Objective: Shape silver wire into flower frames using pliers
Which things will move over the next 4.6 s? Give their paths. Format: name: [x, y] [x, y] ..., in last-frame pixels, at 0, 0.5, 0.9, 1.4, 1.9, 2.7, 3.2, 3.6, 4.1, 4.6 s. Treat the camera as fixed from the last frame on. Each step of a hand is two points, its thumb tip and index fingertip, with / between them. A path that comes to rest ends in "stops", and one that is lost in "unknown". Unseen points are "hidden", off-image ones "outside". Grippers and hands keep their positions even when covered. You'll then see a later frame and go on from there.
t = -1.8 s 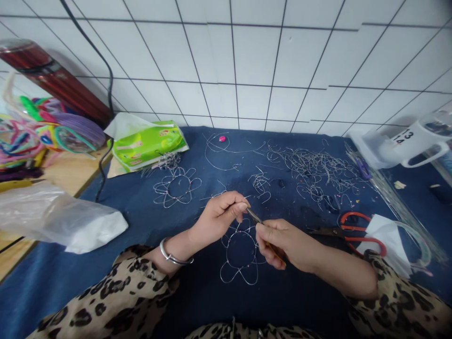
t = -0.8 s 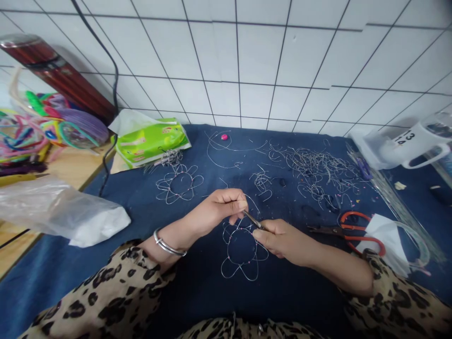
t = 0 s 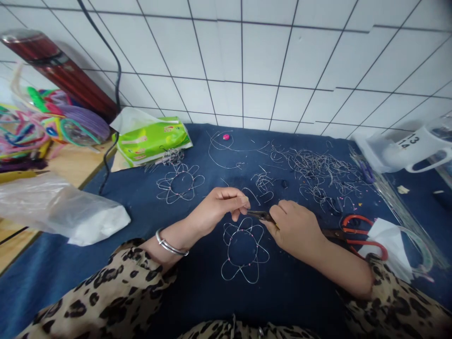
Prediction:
yellow-handled pliers: [267, 217] [267, 216] [267, 215] [267, 216] [266, 218] [266, 216] [266, 216] [271, 222] [284, 218] [258, 212]
short silver wire piece: [249, 198] [249, 201] [248, 200] [249, 201] [251, 206] [251, 205] [250, 204] [253, 213] [248, 200] [240, 182]
left hand: [249, 199]/[249, 208] [251, 202]/[249, 213] [250, 202]/[249, 213] [251, 204]/[248, 216] [253, 207]/[250, 218] [253, 206]/[250, 219] [252, 207]/[250, 220] [253, 213]/[251, 227] [240, 199]/[246, 199] [228, 185]/[238, 184]
right hand: [265, 220]/[277, 221] [266, 219]/[276, 219] [266, 219]/[276, 218] [266, 219]/[275, 218] [266, 221]/[276, 219] [270, 215]/[279, 217] [277, 210]/[279, 215] [281, 219]/[284, 224] [273, 225]/[275, 206] [259, 216]/[251, 218]

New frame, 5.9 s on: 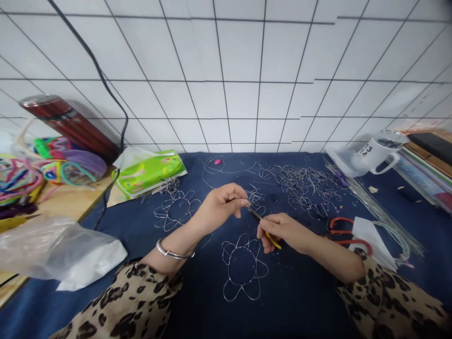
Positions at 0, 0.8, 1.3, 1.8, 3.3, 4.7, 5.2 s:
yellow-handled pliers: [265, 226] [266, 233] [268, 229] [264, 226] [280, 211] stops
short silver wire piece: [249, 203] [251, 210] [247, 208] [252, 230] [267, 222] [267, 223] [264, 220]
left hand: [247, 201]/[246, 200] [252, 208]/[250, 208] [251, 208]/[247, 207] [251, 225]/[257, 225] [266, 225]/[263, 229] [266, 224]/[263, 229] [263, 221]/[259, 224]
right hand: [262, 221]/[261, 237] [263, 224]/[263, 246] [265, 222]/[265, 242] [257, 237]/[264, 233] [270, 214]/[269, 220] stops

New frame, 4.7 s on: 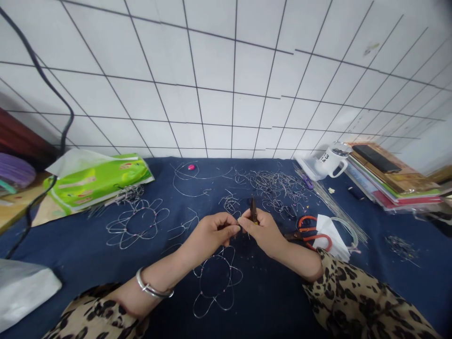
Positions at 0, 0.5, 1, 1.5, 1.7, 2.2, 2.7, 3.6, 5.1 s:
yellow-handled pliers: [254, 215] [252, 212] [243, 226] [243, 223] [243, 223] [243, 223] [242, 226] [242, 235] [237, 239]
short silver wire piece: [240, 226] [237, 223] [219, 208] [222, 212] [224, 213] [226, 214] [222, 208] [224, 211] [224, 214]
left hand: [239, 227]/[237, 232] [236, 224]/[233, 228] [220, 204]/[216, 209] [222, 206]/[220, 211] [223, 207]/[221, 211] [225, 208]/[222, 213] [222, 204]/[219, 211] [223, 207]/[221, 212] [221, 213]/[221, 216]
right hand: [242, 219]/[243, 224] [242, 216]/[242, 222] [236, 233]/[244, 231] [238, 231]/[246, 225] [238, 230]/[246, 226] [238, 230]/[247, 226] [237, 230]/[243, 237] [236, 227]/[240, 246] [236, 230]/[237, 254]

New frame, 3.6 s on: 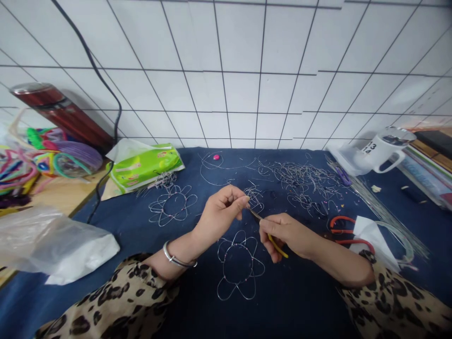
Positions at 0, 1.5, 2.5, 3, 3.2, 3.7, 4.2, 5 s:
yellow-handled pliers: [267, 230] [262, 233] [265, 217] [265, 218] [264, 218] [262, 221] stops
short silver wire piece: [249, 202] [248, 206] [247, 203] [253, 204] [254, 205] [252, 209] [251, 209] [252, 213]
left hand: [247, 198]/[245, 203] [246, 205]/[245, 207] [246, 199]/[243, 203] [250, 202]/[247, 207] [250, 203]/[247, 208] [249, 208]/[245, 213] [248, 208]/[245, 212] [251, 212]/[247, 216]
right hand: [261, 221]/[264, 241] [261, 224]/[261, 249] [262, 225]/[273, 224] [264, 224]/[274, 219] [265, 223]/[271, 215] [263, 225]/[268, 215] stops

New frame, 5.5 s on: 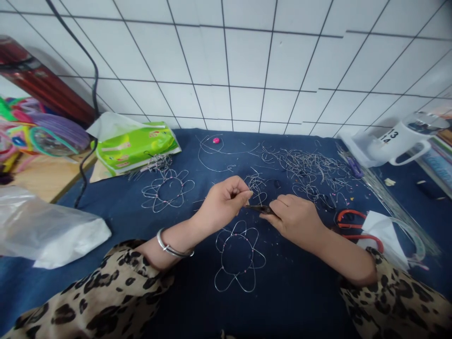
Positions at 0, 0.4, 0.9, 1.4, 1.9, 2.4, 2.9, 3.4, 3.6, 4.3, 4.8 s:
yellow-handled pliers: [268, 210] [269, 212] [269, 214] [271, 211] [276, 212] [277, 203] [276, 204] [276, 205] [275, 207] stops
short silver wire piece: [255, 196] [254, 196] [258, 199] [253, 189] [254, 190] [261, 208] [259, 207] [264, 209] stops
left hand: [252, 193]/[247, 198] [251, 194]/[247, 199] [251, 198]/[250, 202] [248, 187]/[245, 192] [250, 189]/[248, 196] [257, 208]/[253, 214] [251, 208]/[248, 215] [261, 203]/[256, 206] [261, 203]/[258, 204] [264, 202]/[264, 207] [265, 206]/[268, 208]
right hand: [265, 215]/[276, 215] [262, 218]/[275, 219] [262, 219]/[277, 224] [263, 217]/[275, 218] [270, 220]/[277, 222] [270, 210]/[272, 214] [268, 213]/[269, 215] [268, 214]/[271, 218] [266, 217]/[270, 220] stops

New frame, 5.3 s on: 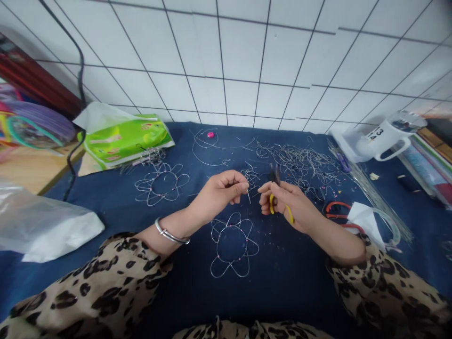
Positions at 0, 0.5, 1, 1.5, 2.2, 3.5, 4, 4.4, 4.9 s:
yellow-handled pliers: [278, 191] [268, 197] [265, 202] [266, 202] [267, 200] [268, 208] [266, 211] [271, 203] [267, 210]
short silver wire piece: [249, 193] [243, 188] [244, 194] [245, 194] [248, 193] [255, 201] [251, 198] [247, 203] [249, 212]
left hand: [248, 186]/[248, 188] [243, 180]/[243, 185] [244, 185]/[244, 190] [245, 185]/[244, 189] [246, 186]/[248, 191] [249, 200]/[255, 201] [248, 188]/[253, 191] [242, 202]/[248, 200] [250, 215]/[255, 199]
right hand: [272, 185]/[261, 192] [270, 198]/[274, 195] [271, 200]/[273, 196] [268, 201]/[277, 203] [267, 202]/[277, 203] [261, 217]/[269, 223] [258, 220]/[271, 224] [261, 209]/[261, 209] [257, 217]/[256, 220]

